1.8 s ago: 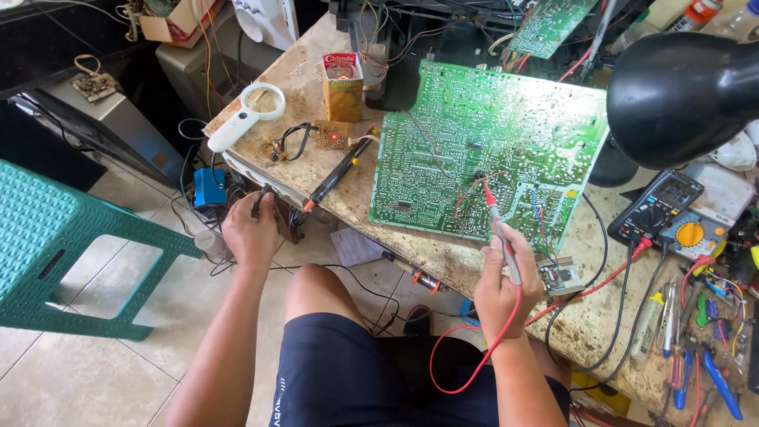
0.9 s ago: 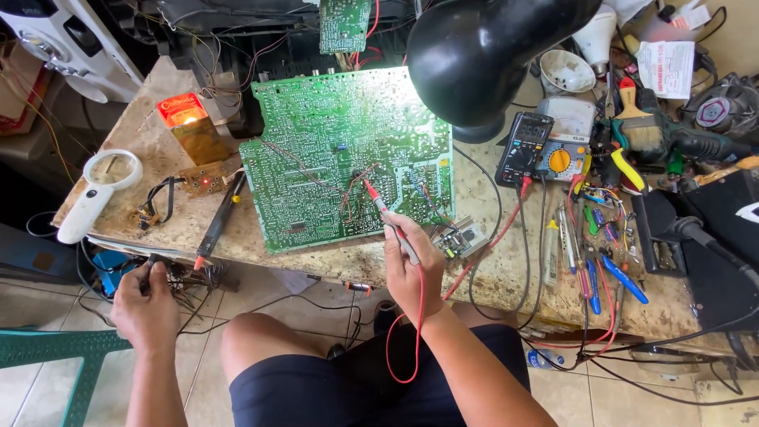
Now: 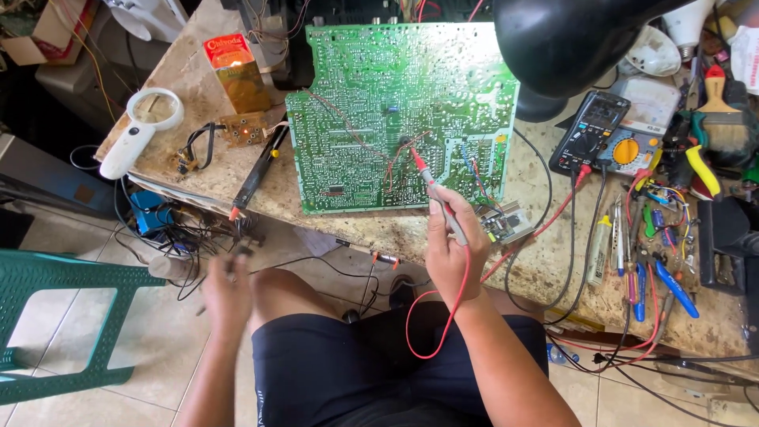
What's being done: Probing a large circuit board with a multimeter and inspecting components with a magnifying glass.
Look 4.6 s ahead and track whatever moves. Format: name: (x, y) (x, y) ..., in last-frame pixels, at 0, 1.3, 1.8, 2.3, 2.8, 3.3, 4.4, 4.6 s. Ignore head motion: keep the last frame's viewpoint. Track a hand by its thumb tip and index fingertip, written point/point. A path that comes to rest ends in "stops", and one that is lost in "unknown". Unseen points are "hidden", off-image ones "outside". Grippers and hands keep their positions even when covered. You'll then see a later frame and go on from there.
red and grey multimeter probe: (438, 196) (455, 213) stops
black power plug: (236, 257) (281, 264) (229, 252) (184, 231) (186, 217) (181, 216) (184, 217) (182, 227)
left hand: (242, 260)/(237, 261) (286, 264)/(277, 267) (233, 254)/(229, 254) (190, 223)/(186, 223) (191, 213)/(186, 212) (189, 214)/(184, 214) (192, 215)/(186, 215) (192, 225)/(185, 226)
right hand: (438, 205)/(437, 190) (451, 216)/(450, 204) stops

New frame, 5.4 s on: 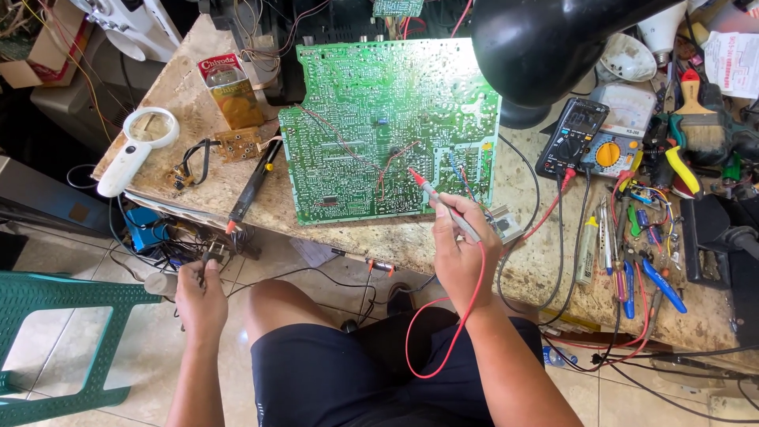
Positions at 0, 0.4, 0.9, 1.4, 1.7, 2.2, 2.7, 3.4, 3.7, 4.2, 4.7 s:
red and grey multimeter probe: (444, 205) (446, 198) (447, 199) (445, 200) (444, 200) (446, 201) (446, 200) (447, 200) (447, 204) (460, 222) (459, 220)
black power plug: (208, 260) (191, 253) (176, 241) (183, 234) (183, 235) (179, 231) (177, 232) (209, 282) (288, 287) (296, 277) (301, 274)
left hand: (210, 263)/(204, 265) (196, 248)/(191, 250) (186, 236)/(177, 234) (189, 228)/(182, 228) (191, 229)/(181, 229) (187, 224)/(176, 229) (186, 226)/(176, 229) (216, 274)/(216, 278) (293, 286)/(286, 284) (305, 273)/(294, 274) (311, 272)/(300, 273)
right hand: (445, 208)/(440, 197) (445, 202)/(440, 192) (446, 205)/(441, 194) (446, 206)/(439, 195) (441, 205)/(439, 196) (442, 202)/(437, 194) (442, 202)/(436, 195) (444, 204)/(441, 193) (447, 210)/(444, 197) (460, 229)/(458, 214) (456, 222)/(454, 210)

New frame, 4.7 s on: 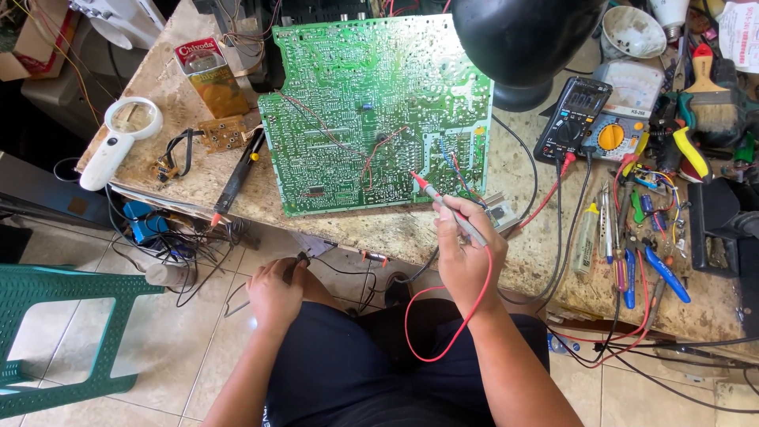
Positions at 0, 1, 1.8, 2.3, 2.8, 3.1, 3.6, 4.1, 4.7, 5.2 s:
red and grey multimeter probe: (448, 210) (452, 197) (450, 197) (448, 197) (452, 197) (450, 196) (451, 199) (448, 201) (441, 237) (428, 238)
black power plug: (295, 264) (176, 248) (171, 229) (169, 224) (172, 225) (173, 227) (248, 272) (283, 269) (290, 277) (273, 287)
left hand: (305, 263)/(294, 263) (180, 240)/(176, 244) (178, 221)/(169, 222) (176, 218)/(172, 222) (178, 221)/(174, 225) (181, 222)/(174, 222) (255, 268)/(250, 270) (293, 267)/(281, 270) (294, 285)/(285, 281) (283, 290)/(270, 287)
right hand: (446, 213)/(444, 200) (450, 200)/(442, 190) (447, 199)/(440, 194) (445, 199)/(440, 196) (444, 198)/(439, 194) (447, 202)/(439, 193) (448, 204)/(442, 193) (446, 206)/(442, 195) (440, 242)/(441, 234) (426, 237)/(424, 232)

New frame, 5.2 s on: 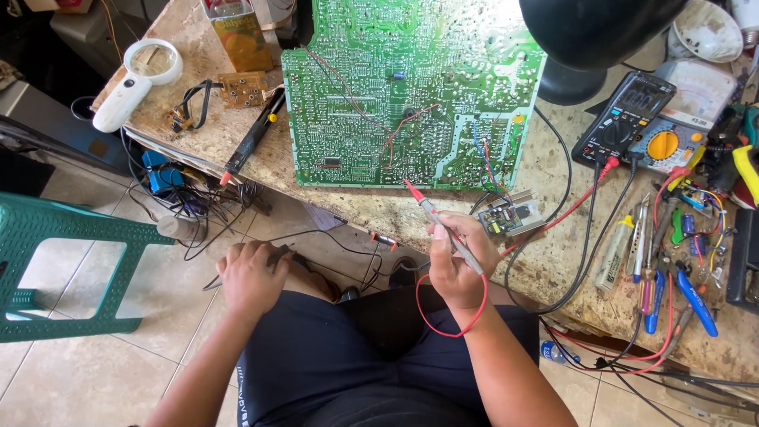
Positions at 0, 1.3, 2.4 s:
red and grey multimeter probe: (444, 228) (434, 232) (465, 166)
black power plug: (277, 255) (262, 269) (266, 264)
right hand: (441, 227)/(440, 221) (426, 231)/(423, 225) (463, 185)/(467, 167)

